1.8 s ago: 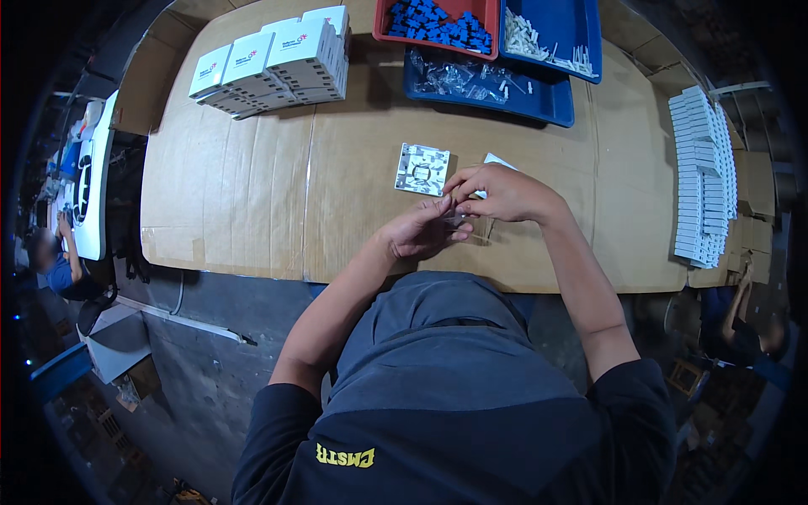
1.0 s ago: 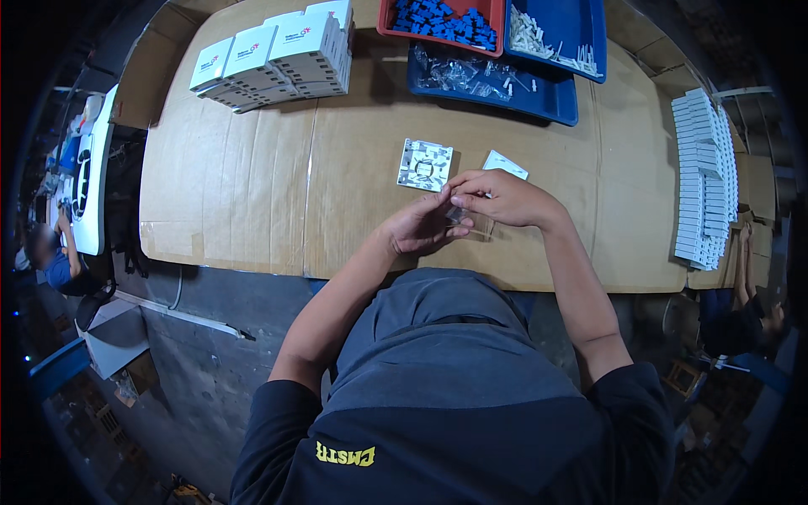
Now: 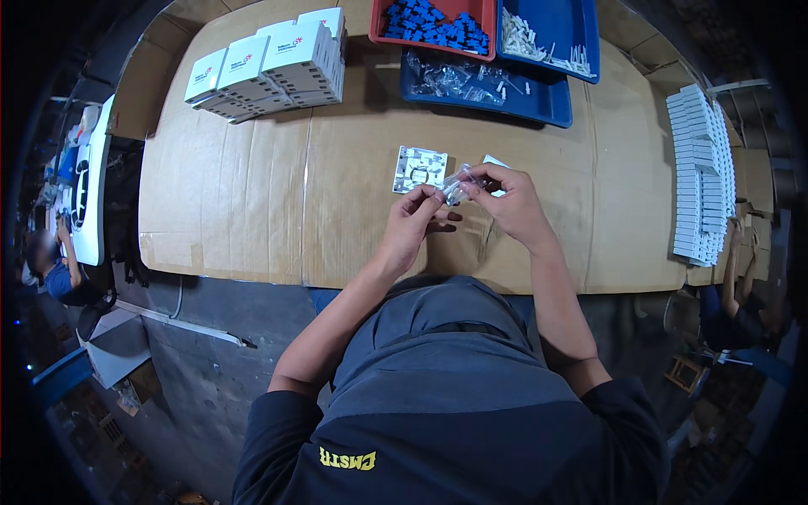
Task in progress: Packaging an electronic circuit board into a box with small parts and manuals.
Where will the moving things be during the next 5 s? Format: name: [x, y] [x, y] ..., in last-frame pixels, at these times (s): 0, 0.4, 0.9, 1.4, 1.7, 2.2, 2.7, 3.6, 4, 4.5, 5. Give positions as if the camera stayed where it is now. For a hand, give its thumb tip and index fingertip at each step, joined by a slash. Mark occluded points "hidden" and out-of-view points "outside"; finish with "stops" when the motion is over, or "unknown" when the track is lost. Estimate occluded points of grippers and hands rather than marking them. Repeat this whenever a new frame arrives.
small clear plastic bag: [454, 186] [450, 183] [445, 186] [443, 193] [444, 190] [432, 201] [434, 202] [437, 212] [434, 208] stops
left hand: [436, 195]/[440, 199] [431, 191]/[435, 191] [436, 191]/[439, 189] [429, 187]/[435, 188] [431, 186]/[435, 189] [422, 175]/[451, 189] [428, 178]/[457, 196] [426, 189]/[457, 209] [425, 186]/[456, 207] stops
right hand: [465, 188]/[461, 179] [456, 185]/[454, 176] [453, 186]/[449, 176] [452, 188]/[444, 180] [452, 183]/[446, 177] [443, 194]/[440, 197] [436, 199]/[438, 207] [558, 54]/[551, 49] [548, 53]/[545, 52] [544, 55]/[540, 52] [553, 62]/[553, 64]

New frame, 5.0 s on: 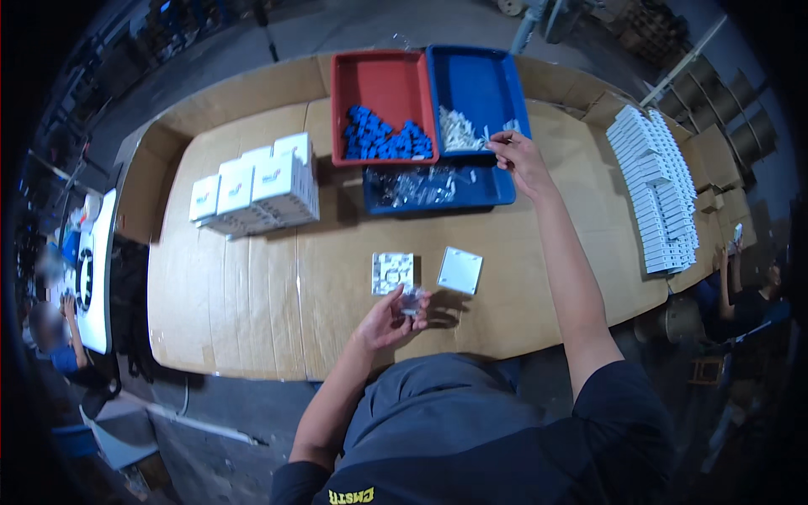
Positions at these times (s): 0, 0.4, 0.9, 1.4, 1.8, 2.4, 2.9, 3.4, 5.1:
small metal screw: [494, 144] [424, 270] [410, 282] hidden hidden hidden hidden hidden hidden
white wall plug: hidden hidden hidden hidden hidden hidden hidden [454, 151] [406, 288]
left hand: [397, 281]/[428, 293] [401, 276]/[434, 289] [401, 281]/[423, 290] [402, 284]/[424, 290] [404, 284]/[422, 290] [400, 286]/[428, 289] [404, 304]/[428, 293] [396, 286]/[426, 289] [396, 282]/[423, 291]
right hand: [491, 145]/[492, 146] [433, 273]/[430, 267] [419, 289]/[417, 288] [411, 286]/[413, 295] [413, 297]/[415, 300] [439, 202]/[438, 204] [461, 121]/[471, 121] [457, 162]/[450, 152] [409, 294]/[413, 299]

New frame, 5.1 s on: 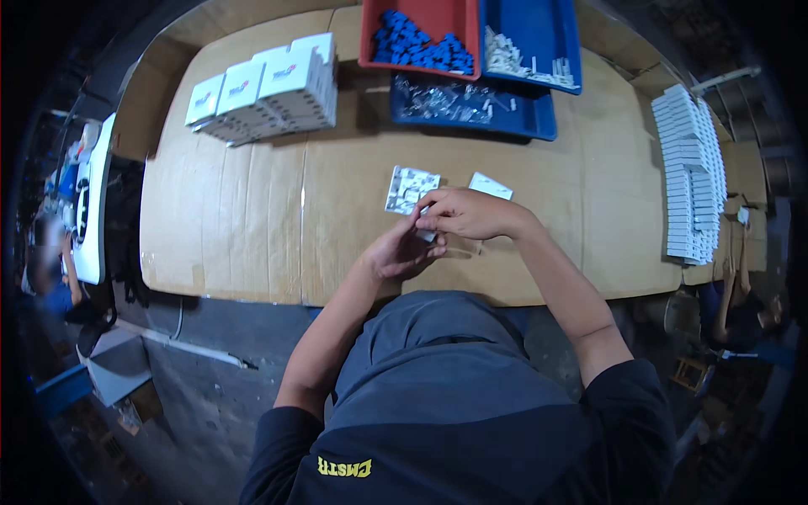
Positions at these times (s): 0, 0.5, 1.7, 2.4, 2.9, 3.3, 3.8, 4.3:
small clear plastic bag: [427, 229] [438, 237] [424, 200] [423, 206] [436, 204] stops
thin translucent sleeve: hidden hidden [444, 169] [425, 191] hidden hidden hidden hidden
left hand: [412, 206]/[441, 219] [431, 231]/[454, 225] [399, 180]/[440, 176] [406, 184]/[440, 184] [431, 202]/[449, 199] [428, 198]/[427, 190] [416, 192]/[420, 188] [414, 193]/[417, 187]
right hand: [427, 219]/[430, 226] [525, 72]/[528, 69] [474, 165]/[460, 155] [436, 190]/[433, 183] [450, 195]/[447, 187] [443, 194]/[440, 167] [447, 192]/[442, 189] [444, 191]/[441, 187]

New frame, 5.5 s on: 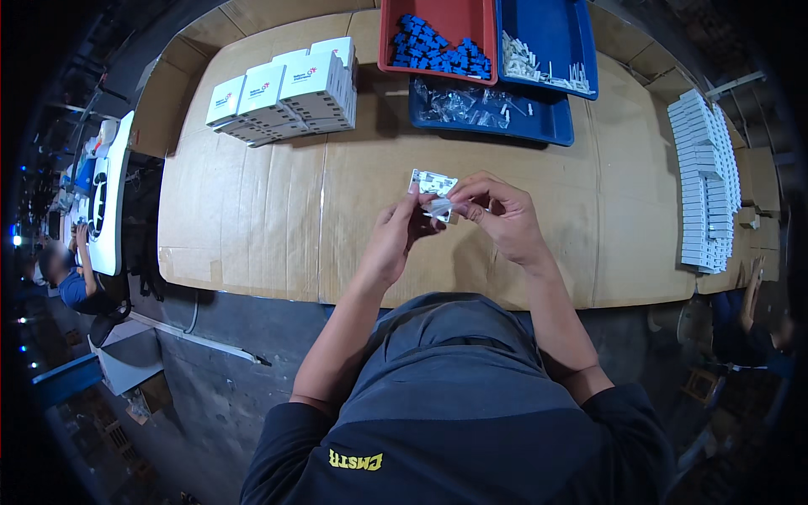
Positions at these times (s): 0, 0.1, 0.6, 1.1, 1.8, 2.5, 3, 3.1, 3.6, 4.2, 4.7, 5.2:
left hand: [413, 191]/[432, 196] [417, 195]/[432, 200] [436, 202]/[437, 201] [437, 216]/[433, 193] [435, 232]/[434, 219] [417, 202]/[418, 193] [419, 217]/[416, 199] [421, 220]/[419, 198] [421, 225]/[417, 201] [430, 222]/[411, 203] [431, 225]/[413, 178] [433, 223]/[410, 172]
right hand: [461, 206]/[456, 199] [464, 213]/[457, 206] [459, 220]/[457, 209] [460, 217]/[456, 202] [461, 222]/[459, 214] [445, 203]/[447, 200] [444, 205]/[445, 202] [444, 208]/[445, 205] [444, 212]/[445, 208] [446, 210]/[445, 201] [494, 110]/[492, 106] [455, 37]/[449, 26]

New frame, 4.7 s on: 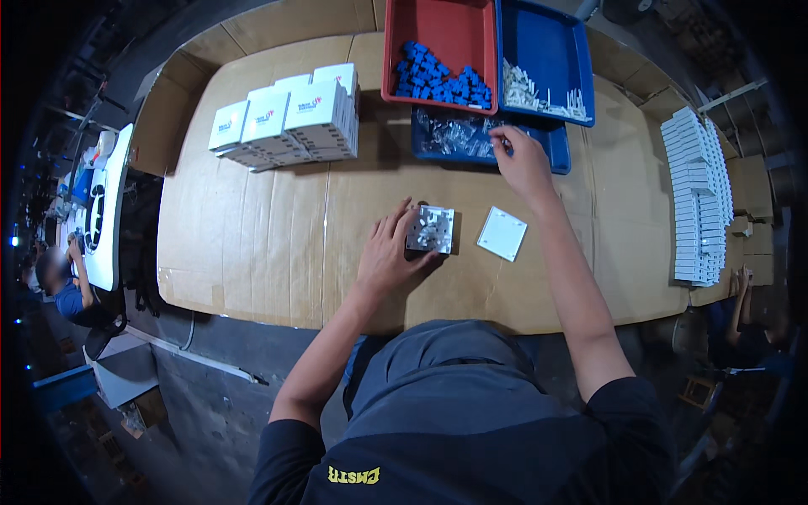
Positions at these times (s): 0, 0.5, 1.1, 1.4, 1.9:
blue plastic connector: hidden hidden [413, 45] [449, 21] [535, 87]
right hand: [494, 140]/[493, 135] [456, 63]/[451, 52] [411, 49]/[417, 42] [451, 33]/[460, 28] [547, 105]/[549, 102]

